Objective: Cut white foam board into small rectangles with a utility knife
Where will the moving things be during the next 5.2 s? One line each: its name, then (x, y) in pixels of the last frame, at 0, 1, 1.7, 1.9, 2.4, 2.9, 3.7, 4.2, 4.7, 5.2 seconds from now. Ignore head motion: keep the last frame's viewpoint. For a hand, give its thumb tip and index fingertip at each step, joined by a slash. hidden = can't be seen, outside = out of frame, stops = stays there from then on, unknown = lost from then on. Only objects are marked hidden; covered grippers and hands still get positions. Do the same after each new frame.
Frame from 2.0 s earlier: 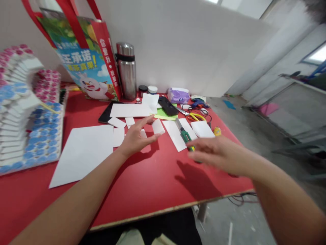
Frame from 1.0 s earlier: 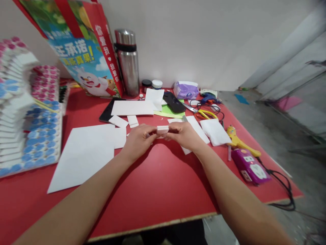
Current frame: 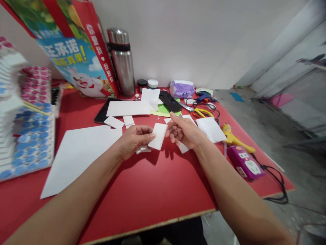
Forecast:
green utility knife: (191, 133) (191, 133) (191, 133) (191, 133) (191, 133) (191, 133) (191, 133) (191, 133) (194, 139) (196, 142)
small white foam rectangle: (158, 136) (173, 118) (157, 133) (152, 138) (153, 140) (157, 140) (152, 142) (154, 143) (157, 141) (159, 141)
left hand: (159, 135)/(156, 136) (138, 151)/(149, 134) (150, 135)/(150, 129) (156, 143)/(152, 138) (156, 141)/(154, 138) (155, 143)/(152, 145) (140, 140)/(144, 147) (154, 146)/(153, 145) (155, 144)/(154, 147) (156, 147)/(156, 147)
right hand: (168, 112)/(166, 128) (177, 118)/(181, 118) (156, 130)/(166, 132) (152, 135)/(162, 134) (156, 135)/(162, 139) (160, 145)/(156, 137) (159, 145)/(157, 141) (159, 145)/(158, 142) (182, 136)/(187, 127) (191, 142)/(191, 142)

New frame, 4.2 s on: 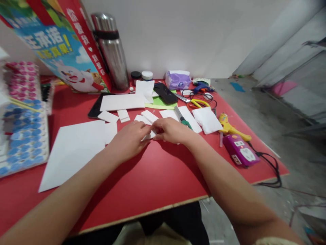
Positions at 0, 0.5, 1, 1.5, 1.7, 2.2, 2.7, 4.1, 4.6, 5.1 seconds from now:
green utility knife: (184, 122) (188, 129) (190, 132) (176, 140) (174, 140) (173, 142) (178, 153) (176, 127) stops
small white foam rectangle: (149, 135) (152, 133) (153, 133) (153, 133) (153, 133) (153, 134) (152, 134) (135, 122) (134, 122) (138, 125)
left hand: (149, 138)/(148, 137) (149, 136)/(150, 139) (150, 138)/(151, 139) (151, 138)/(150, 140) (150, 138)/(150, 140) (151, 138)/(150, 139) (151, 138)/(150, 139) (136, 124)/(135, 117) (133, 126)/(134, 118) (137, 129)/(139, 122)
right hand: (154, 137)/(153, 134) (177, 127)/(182, 118) (185, 132)/(186, 133) (172, 142)/(166, 132) (171, 141)/(161, 130) (172, 142)/(159, 131) (186, 156)/(167, 139) (164, 141)/(166, 143) (178, 150)/(182, 155) (153, 119)/(156, 118)

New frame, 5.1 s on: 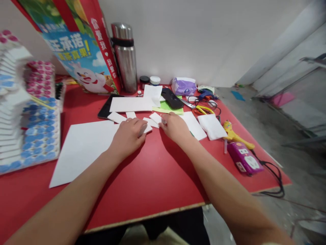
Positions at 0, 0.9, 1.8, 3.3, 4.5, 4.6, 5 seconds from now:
small white foam rectangle: (147, 128) (142, 122) (144, 125) (143, 125) (155, 131) (155, 131) (155, 134)
small white foam rectangle: (156, 118) (153, 113) (147, 124) (146, 125) (157, 128) stops
left hand: (145, 132)/(147, 125) (146, 117)/(142, 111) (146, 120)/(145, 121) (148, 119)/(147, 126) (152, 126)/(161, 131) (152, 127)/(162, 131) (151, 129)/(160, 132)
right hand: (161, 123)/(163, 122) (157, 121)/(160, 121) (146, 134)/(150, 133) (143, 136)/(142, 118) (157, 123)/(161, 126) stops

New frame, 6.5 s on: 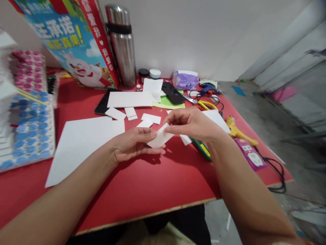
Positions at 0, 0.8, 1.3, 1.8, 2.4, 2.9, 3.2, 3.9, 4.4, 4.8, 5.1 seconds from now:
green utility knife: (201, 147) (201, 147) (201, 147) (196, 135) (197, 132) (191, 145) (191, 145) (198, 155) (220, 148) (201, 140) (201, 138)
small white foam rectangle: (159, 137) (166, 141) (166, 139) (168, 138) (168, 137) (166, 133) stops
small white foam rectangle: (161, 135) (168, 139) (168, 138) (169, 137) (169, 136) (167, 133) stops
left hand: (161, 133)/(162, 137) (163, 145)/(164, 144) (164, 142)/(163, 142) (165, 142)/(165, 142) (167, 141)/(165, 141) (165, 137)/(162, 138) stops
right hand: (166, 131)/(167, 127) (161, 135)/(172, 137) (163, 134)/(171, 137) (192, 136)/(196, 131) (198, 142)/(193, 123) (191, 147)/(181, 130) (192, 148)/(181, 132) (213, 168)/(189, 143) (202, 138)/(202, 141) (187, 128)/(186, 138) (189, 128)/(188, 137)

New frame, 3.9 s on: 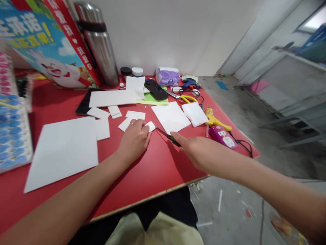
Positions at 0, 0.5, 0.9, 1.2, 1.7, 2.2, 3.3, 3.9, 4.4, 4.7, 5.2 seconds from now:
green utility knife: (175, 141) (184, 129) (171, 125) (172, 123) (177, 123) (177, 120) hidden (167, 119) stops
small white foam rectangle: (150, 127) (151, 127) (151, 127) (151, 127) (151, 127) (141, 122) (136, 120) (133, 118) (132, 114) (124, 105) (99, 104)
left hand: (151, 131)/(149, 133) (149, 131)/(148, 132) (149, 131)/(148, 132) (149, 131)/(148, 132) (149, 130)/(149, 130) (142, 124)/(141, 120) (139, 121)/(137, 118) (137, 119)/(135, 115) (132, 110)/(133, 110) (120, 101)/(119, 101) (101, 96)/(97, 93)
right hand: (192, 152)/(171, 133) (178, 126)/(180, 129) (166, 119)/(167, 128) (169, 119)/(169, 128) (175, 125)/(177, 122) (177, 122)/(172, 117) unknown

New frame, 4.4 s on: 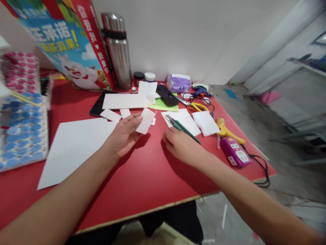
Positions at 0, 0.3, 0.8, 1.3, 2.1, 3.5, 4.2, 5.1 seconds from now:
small white foam rectangle: (146, 120) (139, 111) (115, 107) (141, 115) (138, 120) (140, 118) (135, 118) (131, 134)
small white foam rectangle: hidden hidden hidden (147, 121) (152, 114) (142, 118) (138, 118) (132, 132)
left hand: (147, 117)/(147, 116) (136, 107)/(135, 106) (118, 101)/(114, 97) (141, 118)/(137, 111) (144, 118)/(140, 116) (145, 122)/(137, 103) (141, 123)/(136, 100) (136, 136)/(138, 124)
right hand: (168, 141)/(165, 142) (209, 196)/(206, 187) (130, 132)/(138, 118) (146, 131)/(143, 107) (152, 123)/(149, 102) (140, 134)/(135, 108) (153, 138)/(148, 131) (154, 121)/(148, 118)

